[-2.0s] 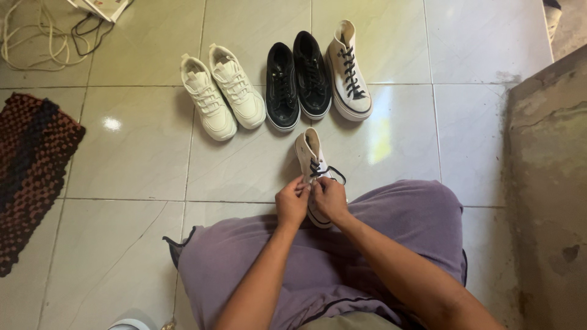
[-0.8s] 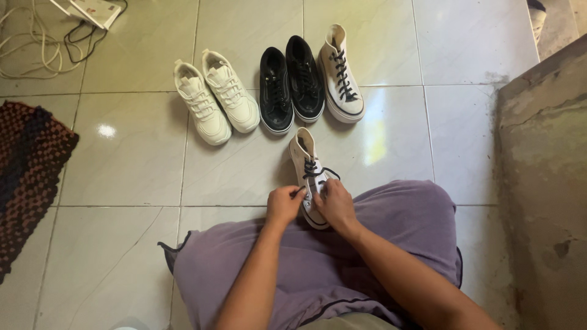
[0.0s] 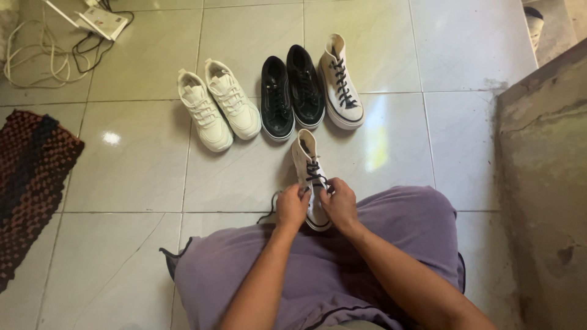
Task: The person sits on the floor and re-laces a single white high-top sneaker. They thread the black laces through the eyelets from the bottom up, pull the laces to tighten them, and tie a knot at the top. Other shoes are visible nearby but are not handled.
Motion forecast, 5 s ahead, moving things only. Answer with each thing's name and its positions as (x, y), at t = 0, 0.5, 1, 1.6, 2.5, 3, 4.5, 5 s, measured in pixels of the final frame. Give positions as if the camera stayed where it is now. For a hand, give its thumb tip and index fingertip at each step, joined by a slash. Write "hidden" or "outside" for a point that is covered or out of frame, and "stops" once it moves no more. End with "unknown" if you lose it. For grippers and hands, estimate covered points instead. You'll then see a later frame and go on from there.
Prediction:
left hand: (310, 192)/(305, 185) (276, 181)/(280, 186) (298, 174)/(301, 171) (305, 160)/(312, 155) (321, 145)/(324, 140) (332, 142)/(331, 143) (304, 147)/(304, 158) (323, 193)/(319, 189)
right hand: (323, 187)/(327, 182) (323, 184)/(326, 181) (309, 193)/(306, 184) (328, 179)/(327, 182) (336, 153)/(331, 146) (334, 151)/(331, 148) (326, 154)/(325, 148) (329, 182)/(327, 177)

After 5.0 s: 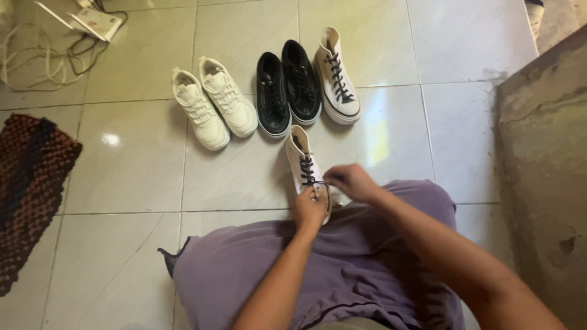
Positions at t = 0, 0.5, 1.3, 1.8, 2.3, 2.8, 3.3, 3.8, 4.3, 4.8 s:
left hand: (323, 191)/(319, 187) (319, 193)/(316, 184) (316, 191)/(318, 185) (319, 191)/(320, 191) (317, 190)/(319, 191) (310, 191)/(311, 188) (270, 184)/(272, 182) (297, 185)/(295, 183) (298, 187)/(296, 184) (300, 189)/(299, 185)
right hand: (329, 180)/(327, 176) (326, 188)/(324, 187) (322, 184)/(324, 191) (323, 186)/(324, 184) (324, 187)/(325, 186) (324, 189)/(324, 178) (318, 197)/(322, 183) (303, 190)/(301, 179) (305, 190)/(303, 184) (309, 190)/(309, 186)

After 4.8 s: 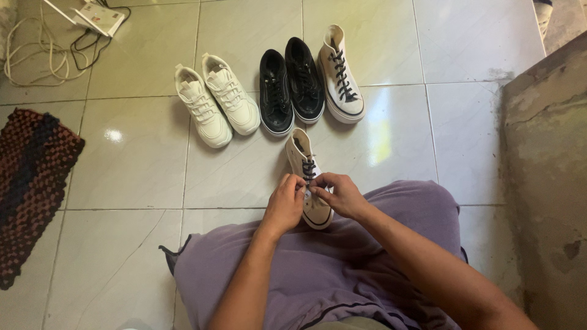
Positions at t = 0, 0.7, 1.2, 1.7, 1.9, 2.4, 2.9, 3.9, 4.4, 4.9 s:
left hand: (303, 188)/(302, 185) (304, 197)/(302, 191) (302, 199)/(302, 191) (303, 198)/(303, 191) (303, 197)/(302, 191) (302, 198)/(302, 190) (300, 196)/(294, 183) (300, 199)/(288, 183) (295, 198)/(291, 187) (299, 194)/(300, 192)
right hand: (312, 190)/(312, 186) (314, 196)/(314, 193) (309, 197)/(308, 196) (307, 194)/(307, 192) (307, 196)/(308, 195) (310, 197)/(309, 193) (310, 197)/(308, 193) (310, 199)/(309, 195) (312, 198)/(310, 192) (316, 208)/(325, 200)

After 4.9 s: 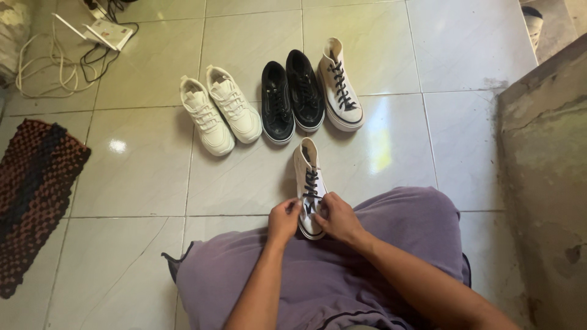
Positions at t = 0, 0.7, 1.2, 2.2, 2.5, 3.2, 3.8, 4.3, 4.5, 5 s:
black shoelace: (311, 188) (315, 185) (313, 183) (309, 180) (308, 179) (309, 173) stops
left hand: (299, 202)/(300, 201) (252, 178)/(253, 182) (304, 201)/(304, 201) (297, 203)/(290, 201) (305, 199)/(293, 197) (305, 185)/(301, 196) (300, 170)/(295, 171) (298, 174)/(294, 166) stops
right hand: (316, 216)/(324, 208) (322, 204)/(330, 203) (324, 199)/(331, 199) (315, 199)/(325, 196) (316, 197)/(321, 194) (306, 195)/(302, 184) (308, 182)/(303, 176) (305, 189)/(301, 181) stops

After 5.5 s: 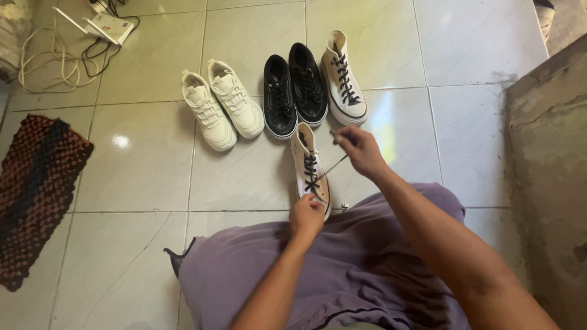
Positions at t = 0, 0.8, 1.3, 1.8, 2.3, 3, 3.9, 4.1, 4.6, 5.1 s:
left hand: (317, 198)/(313, 192) (318, 198)/(318, 191) (317, 197)/(318, 192) (318, 199)/(318, 193) (322, 201)/(320, 197) stops
right hand: (336, 140)/(333, 139) (331, 194)/(334, 193) (328, 194)/(330, 193) (328, 195)/(328, 192) (328, 199)/(327, 195) (325, 199)/(325, 195) (334, 200)/(332, 194) (331, 198)/(328, 193) (327, 197)/(328, 197) (327, 205)/(326, 199)

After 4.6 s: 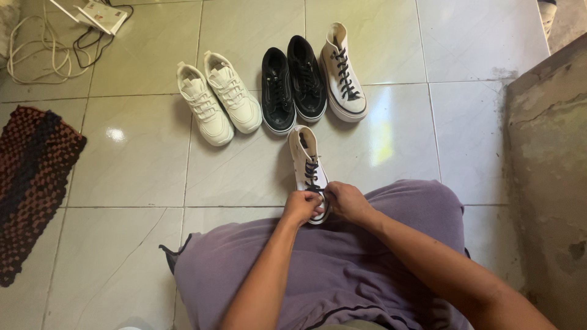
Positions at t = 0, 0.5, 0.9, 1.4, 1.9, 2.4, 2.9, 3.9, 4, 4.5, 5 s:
left hand: (321, 198)/(322, 199) (321, 197)/(320, 197) (318, 196)/(320, 195) (323, 184)/(322, 182) (315, 177)/(314, 184) (319, 177)/(318, 179) (314, 173)/(312, 179) (312, 197)/(312, 192) (313, 198)/(313, 191) (317, 196)/(314, 189) (317, 198)/(316, 197)
right hand: (328, 195)/(329, 194) (328, 202)/(327, 196) (328, 201)/(326, 196) (327, 190)/(324, 185) (322, 184)/(321, 180) (323, 183)/(321, 181) (321, 180)/(319, 176) (327, 194)/(325, 193) (328, 194)/(325, 193) (325, 195)/(325, 192) (324, 196)/(323, 194)

